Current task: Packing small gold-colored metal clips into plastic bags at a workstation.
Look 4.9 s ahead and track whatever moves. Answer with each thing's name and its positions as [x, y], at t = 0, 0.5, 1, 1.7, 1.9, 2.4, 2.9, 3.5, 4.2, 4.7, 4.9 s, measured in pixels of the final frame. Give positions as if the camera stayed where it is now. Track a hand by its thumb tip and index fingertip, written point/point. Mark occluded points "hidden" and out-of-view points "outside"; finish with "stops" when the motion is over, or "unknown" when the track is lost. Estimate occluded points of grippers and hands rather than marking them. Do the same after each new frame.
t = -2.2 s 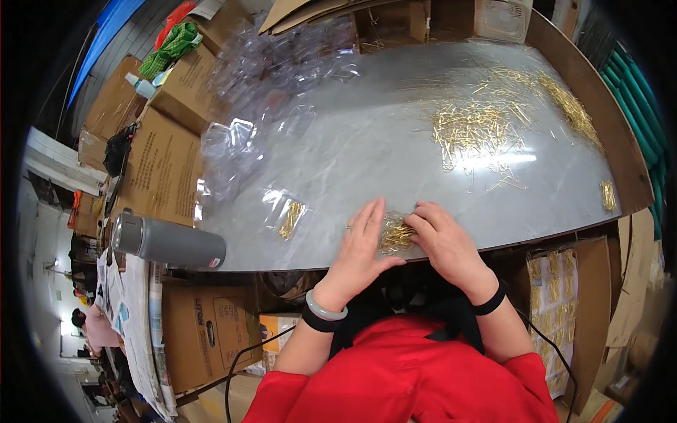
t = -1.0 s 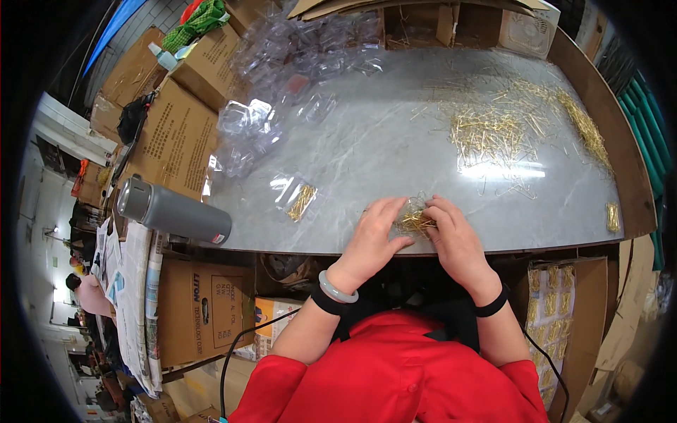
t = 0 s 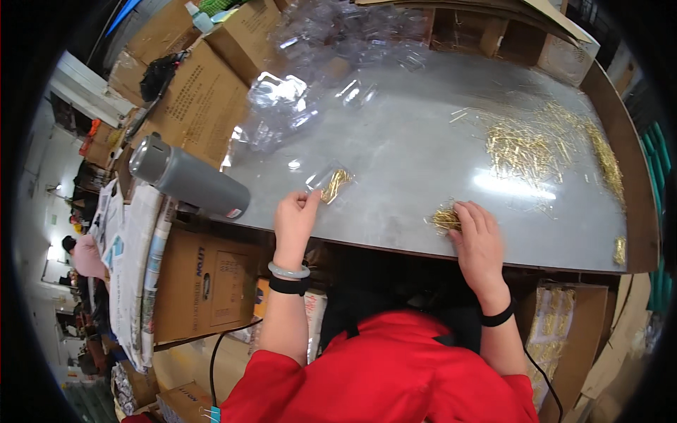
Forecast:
clear plastic tray with gold clips: [332, 185] [391, 273] [401, 255] [410, 250] [410, 244] [410, 236] [391, 231] [386, 211] [389, 224] [397, 234] [403, 239]
left hand: [317, 192]/[307, 199] [370, 266]/[366, 275] [379, 244]/[374, 258] [389, 239]/[389, 243] [388, 239]/[392, 238] [386, 249]/[389, 241] [364, 228]/[369, 221] [383, 225]/[372, 206] [381, 235]/[374, 225] [384, 239]/[384, 237] [381, 241]/[387, 244]
right hand: [454, 232]/[459, 205] [452, 230]/[458, 205] [453, 225]/[463, 198] [425, 276]/[425, 266] [428, 266]/[427, 261] [430, 252]/[431, 247] [407, 254]/[412, 249] [396, 241]/[399, 232] [392, 253]/[401, 248] [403, 255]/[406, 241] [405, 256]/[411, 244]

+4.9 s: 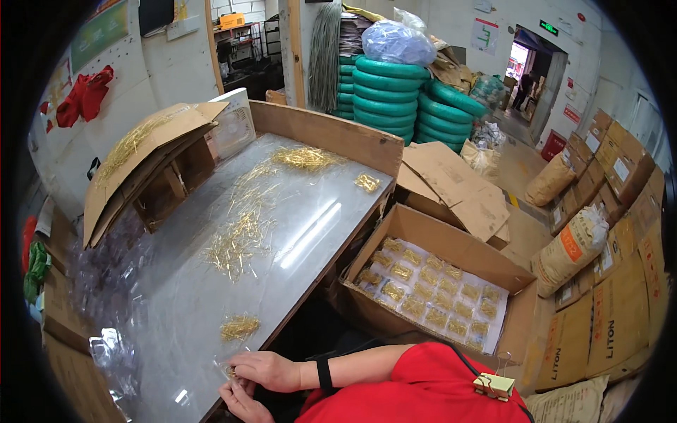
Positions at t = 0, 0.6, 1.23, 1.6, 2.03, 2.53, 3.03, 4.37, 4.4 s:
clear plastic tray with gold clips: [232, 370] [248, 368] [242, 345] [233, 370] [273, 388] [270, 383] [236, 361] [242, 349] [241, 350]
small bunch of gold clips: [239, 327] [239, 327] [239, 327] [239, 327] [231, 331] [262, 383] [232, 362] [237, 347] [237, 348]
left hand: [230, 383]/[236, 381] [253, 379]/[257, 379] [183, 396]/[184, 386] [217, 373]/[220, 361] [250, 386]/[260, 375] [255, 380]/[265, 367] [208, 357]/[223, 340] [259, 357]/[226, 339] [258, 357]/[226, 339]
right hand: [245, 376]/[238, 367] [260, 373]/[254, 367] [254, 346]/[246, 344] [255, 383]/[234, 374] [245, 332]/[231, 313] [272, 373]/[252, 371] [249, 355]/[227, 350] [254, 332]/[250, 327] [253, 334]/[248, 329]

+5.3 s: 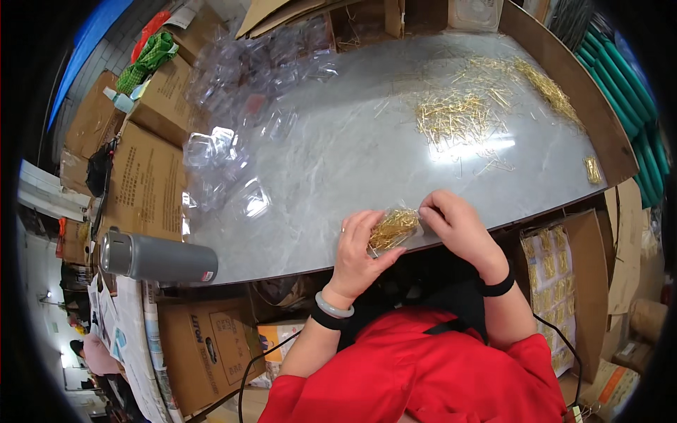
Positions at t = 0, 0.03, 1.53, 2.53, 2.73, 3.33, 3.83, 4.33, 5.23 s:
left hand: [399, 248]/[381, 212] [399, 249]/[381, 212] [399, 251]/[386, 220] [413, 241]/[373, 194] [411, 246]/[371, 200] [398, 244]/[380, 203] stops
right hand: [421, 213]/[424, 211] [422, 214]/[423, 212] [412, 209]/[410, 202] [422, 233]/[422, 229] [421, 200]/[421, 192] [413, 221]/[416, 207] [411, 212]/[408, 201] [419, 209]/[418, 196] [420, 211]/[414, 199]

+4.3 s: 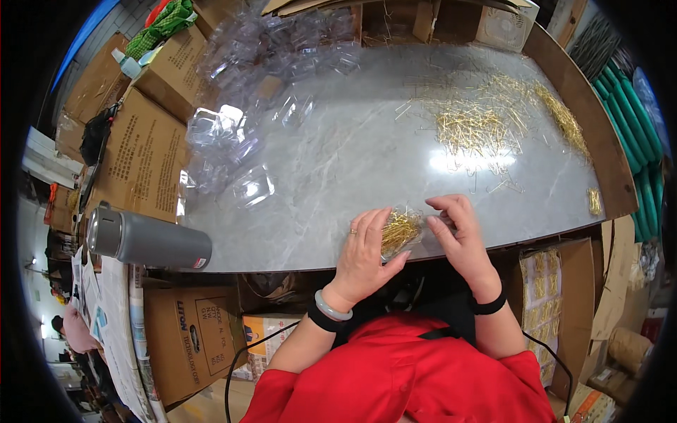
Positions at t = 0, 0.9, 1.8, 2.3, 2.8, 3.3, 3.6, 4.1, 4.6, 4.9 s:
right hand: [430, 219]/[431, 206] [430, 221]/[425, 208] [411, 206]/[408, 198] [425, 214]/[418, 201] [418, 214]/[422, 215] [423, 212]/[424, 212] [422, 209]/[423, 208] [417, 250]/[422, 242] [415, 236]/[415, 231] [415, 222]/[413, 209]

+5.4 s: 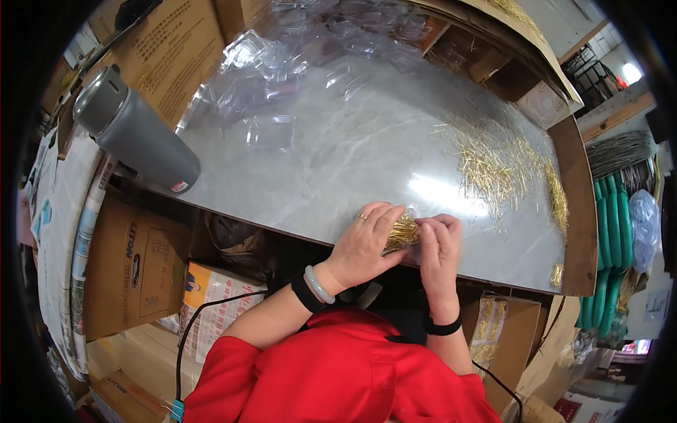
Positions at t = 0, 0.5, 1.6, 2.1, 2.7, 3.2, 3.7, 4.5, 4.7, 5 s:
clear plastic tray with gold clips: [402, 233] [403, 234] [397, 231] [401, 231] [401, 229] [398, 222] [403, 231] [392, 230] [400, 224] [392, 221]
small bunch of gold clips: [402, 232] [403, 234] [397, 231] [401, 231] [400, 228] [399, 222] [403, 230] [392, 229] [400, 223] [392, 221]
left hand: [403, 252]/[402, 207] [403, 253]/[403, 208] [401, 250]/[401, 207] [399, 251]/[402, 210] [402, 249]/[393, 192] [406, 252]/[396, 201] [397, 256]/[406, 209] [392, 252]/[395, 196] [390, 250]/[380, 177] [385, 241]/[374, 186]
right hand: [426, 226]/[425, 219] [417, 236]/[430, 212] [409, 226]/[414, 215] [406, 238]/[428, 202] [428, 231]/[429, 217] [415, 252]/[419, 244] [430, 222]/[432, 209] [396, 253]/[407, 220] [407, 245]/[421, 223] [389, 252]/[410, 231]

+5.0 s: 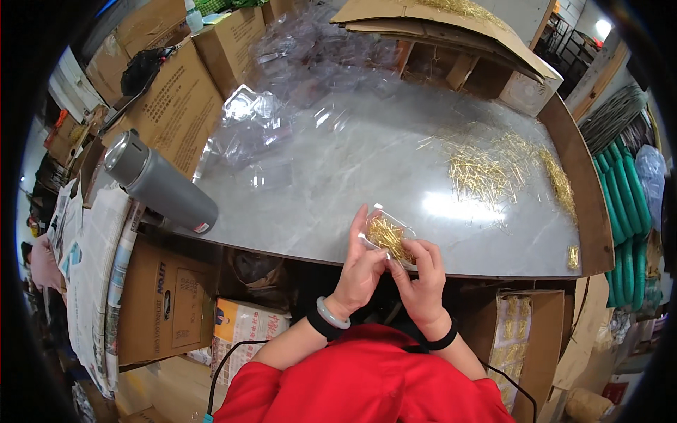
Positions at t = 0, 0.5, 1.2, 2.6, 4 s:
clear plastic tray with gold clips: [388, 235] [381, 231] [403, 171] [386, 96] [369, 96]
small bunch of gold clips: [388, 235] [383, 228] [406, 170] [389, 96] [371, 97]
left hand: [383, 253]/[368, 207] [379, 234]/[364, 199] [401, 166]/[394, 150] [385, 104]/[385, 75] [372, 101]/[373, 87]
right hand: [391, 263]/[405, 241] [456, 241]/[464, 223] [442, 243]/[448, 228] [448, 244]/[454, 231] [449, 244]/[456, 230]

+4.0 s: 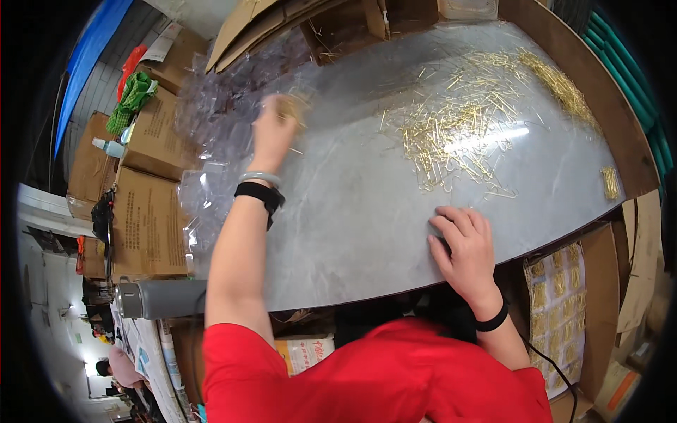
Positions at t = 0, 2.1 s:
clear plastic tray with gold clips: [289, 110] [364, 248]
small bunch of gold clips: [291, 110] [364, 247]
left hand: [294, 114]/[288, 97] [361, 251]/[348, 226]
right hand: [436, 239]/[438, 221] [388, 257]/[384, 233]

